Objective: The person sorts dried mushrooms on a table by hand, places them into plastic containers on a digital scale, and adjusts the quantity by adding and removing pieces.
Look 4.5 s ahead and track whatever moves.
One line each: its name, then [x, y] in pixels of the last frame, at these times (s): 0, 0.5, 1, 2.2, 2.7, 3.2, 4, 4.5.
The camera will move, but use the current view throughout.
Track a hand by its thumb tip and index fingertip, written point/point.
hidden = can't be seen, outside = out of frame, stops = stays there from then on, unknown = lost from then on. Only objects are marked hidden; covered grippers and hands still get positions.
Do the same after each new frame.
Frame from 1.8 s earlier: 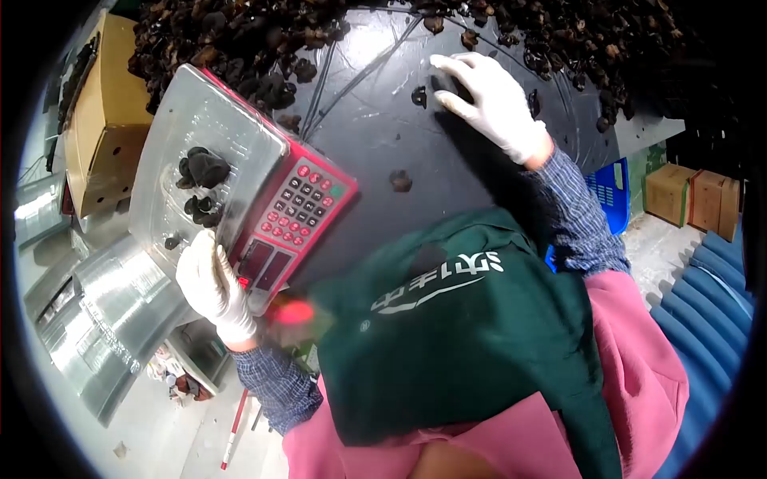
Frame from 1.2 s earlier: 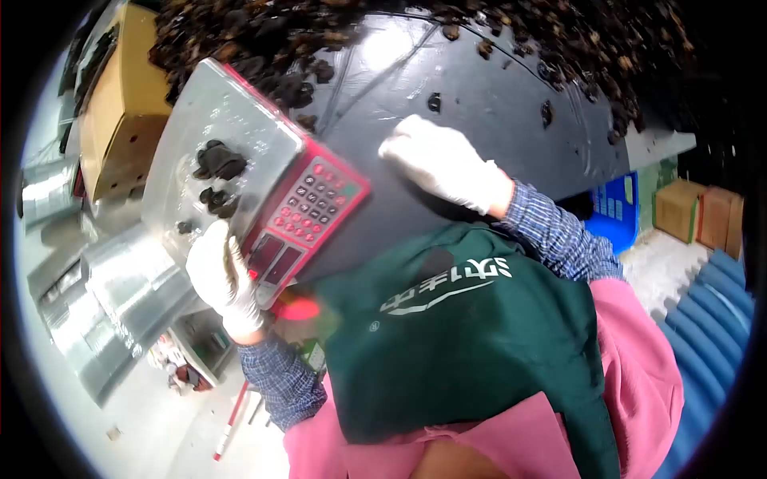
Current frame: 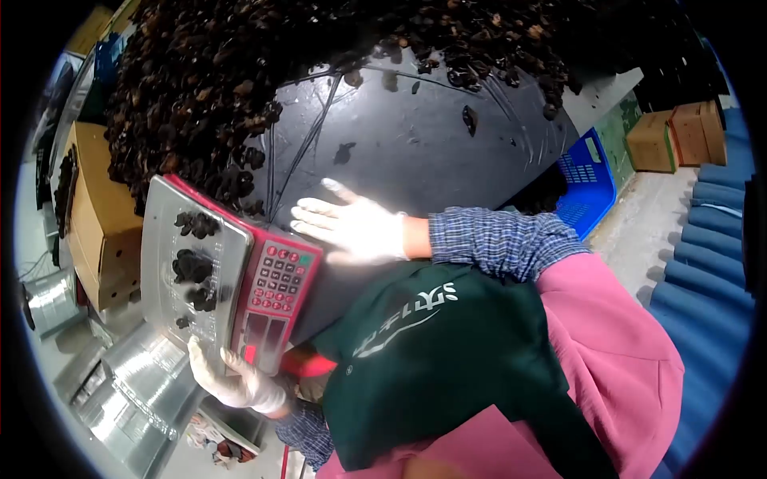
left hand: [216, 350]/[193, 346] [401, 179]/[408, 155] [401, 191]/[348, 141] [396, 186]/[323, 144] [384, 182]/[348, 141] [391, 179]/[373, 145] [388, 178]/[370, 148] [396, 181]/[376, 140]
right hand: [328, 259]/[297, 222] [525, 185]/[538, 152] [430, 152]/[409, 121] [356, 104]/[336, 75] [397, 82]/[385, 72] [369, 92]/[357, 55] [401, 71]/[392, 46] [522, 145]/[516, 132]

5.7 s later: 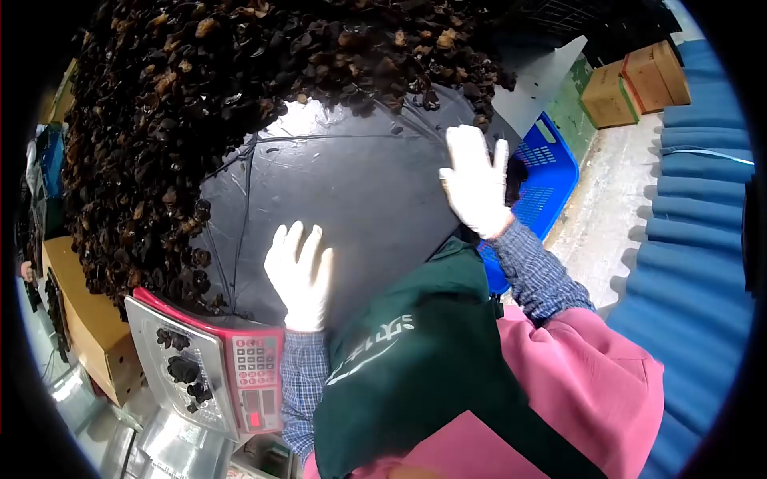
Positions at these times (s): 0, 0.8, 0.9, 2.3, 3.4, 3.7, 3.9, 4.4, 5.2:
handful of dark dried mushrooms: hidden hidden hidden [310, 262] [312, 262] [296, 268] [318, 257] stops
left hand: [327, 252]/[317, 230] [326, 255]/[314, 233] [326, 255]/[314, 233] [304, 268]/[270, 246] [298, 277]/[262, 247] [299, 287]/[251, 250] [301, 281]/[264, 247] [303, 271]/[266, 246] [303, 271]/[267, 246]
right hand: [445, 171]/[452, 133] [307, 54]/[307, 22] [297, 104]/[286, 73] [407, 259]/[393, 245] [323, 253]/[298, 209] [300, 262]/[271, 238] [288, 161]/[270, 128] [411, 150]/[395, 142] [472, 181]/[449, 152]

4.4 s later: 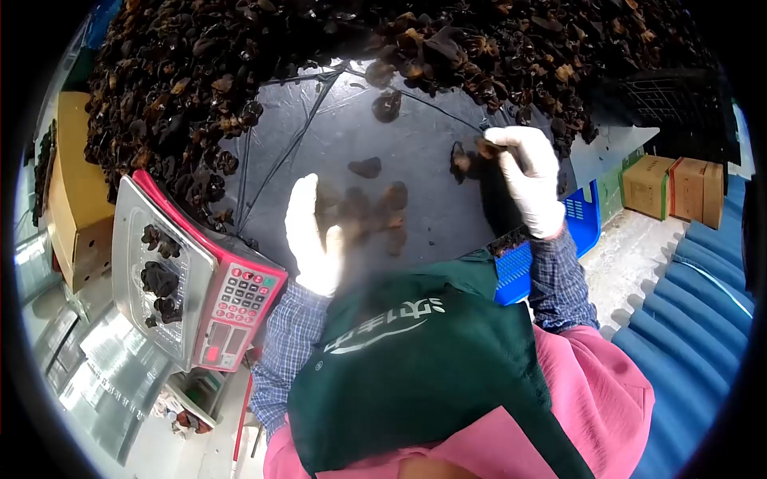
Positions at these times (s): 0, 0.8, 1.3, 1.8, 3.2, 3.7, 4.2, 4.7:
handful of dark dried mushrooms: [366, 213] [366, 213] [361, 209] [359, 212] [359, 212] [359, 212] [359, 212] [344, 215]
left hand: [342, 223]/[313, 180] [342, 222]/[313, 181] [342, 225]/[300, 175] [342, 223]/[311, 181] [342, 223]/[315, 177] [346, 224]/[305, 177] [326, 231]/[301, 179] [320, 234]/[295, 182]
right hand: [504, 155]/[494, 141] [532, 207]/[526, 172] [363, 180]/[336, 138] [452, 155]/[450, 98] [534, 218]/[534, 199] [402, 170]/[391, 142] [396, 151]/[371, 136] [370, 204]/[364, 196]

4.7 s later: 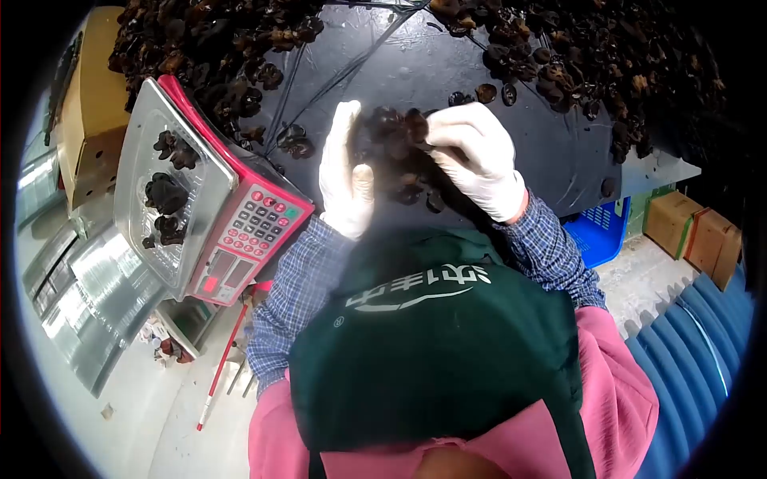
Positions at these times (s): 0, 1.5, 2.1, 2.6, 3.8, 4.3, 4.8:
handful of dark dried mushrooms: [395, 156] [414, 155] [414, 155] [407, 149] [417, 153] stops
left hand: [369, 168]/[348, 107] [363, 135]/[350, 95] [357, 140]/[342, 93] [373, 150]/[362, 94] [377, 144]/[365, 95] stops
right hand: [430, 149]/[429, 138] [478, 136]/[477, 107] [471, 111]/[465, 82] [439, 133]/[418, 104] [546, 67]/[543, 46] [525, 60]/[516, 39] [510, 92]/[504, 75]

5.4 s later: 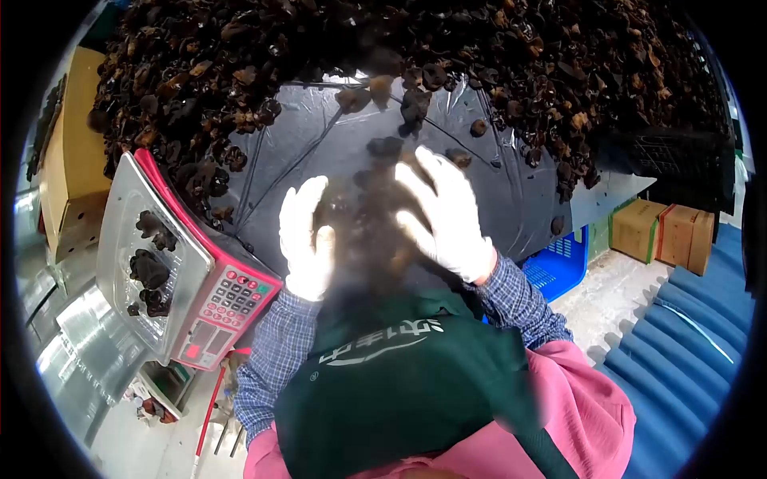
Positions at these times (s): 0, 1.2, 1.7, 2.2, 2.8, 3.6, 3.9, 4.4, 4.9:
handful of dark dried mushrooms: [369, 222] [381, 230] [381, 230] [372, 243] [374, 234] [374, 234] [374, 234] [378, 243] [373, 238]
left hand: [334, 223]/[321, 182] [331, 220]/[324, 184] [333, 219]/[324, 184] [332, 227]/[318, 177] [333, 228]/[308, 178] [332, 224]/[306, 178] [332, 223]/[306, 178] [356, 235]/[327, 182] [368, 265]/[339, 209]
right hand: [400, 215]/[403, 169] [455, 170]/[437, 145] [530, 234]/[520, 214] [386, 215]/[373, 179] [361, 132]/[348, 103] [411, 160]/[400, 149] [410, 91]/[407, 73] [380, 199]/[356, 173] [384, 259]/[353, 231]

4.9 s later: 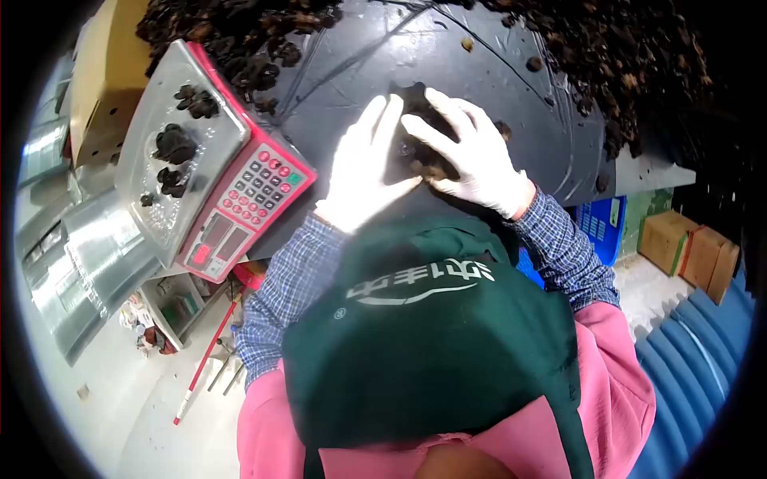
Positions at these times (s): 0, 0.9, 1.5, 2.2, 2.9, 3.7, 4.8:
handful of dark dried mushrooms: [422, 144] [410, 120] [165, 158] [161, 164] [174, 154] [180, 151] hidden
left hand: [412, 174]/[394, 100] [400, 147]/[376, 87] [169, 182]/[129, 161] [144, 207]/[131, 179] [146, 210]/[106, 181] [152, 239]/[149, 227] [98, 286]/[94, 290]
right hand: [430, 167]/[406, 120] [408, 142]/[387, 103] [174, 128]/[140, 129] [141, 142]/[133, 142] [184, 110]/[176, 108] [200, 96]/[216, 92] unknown

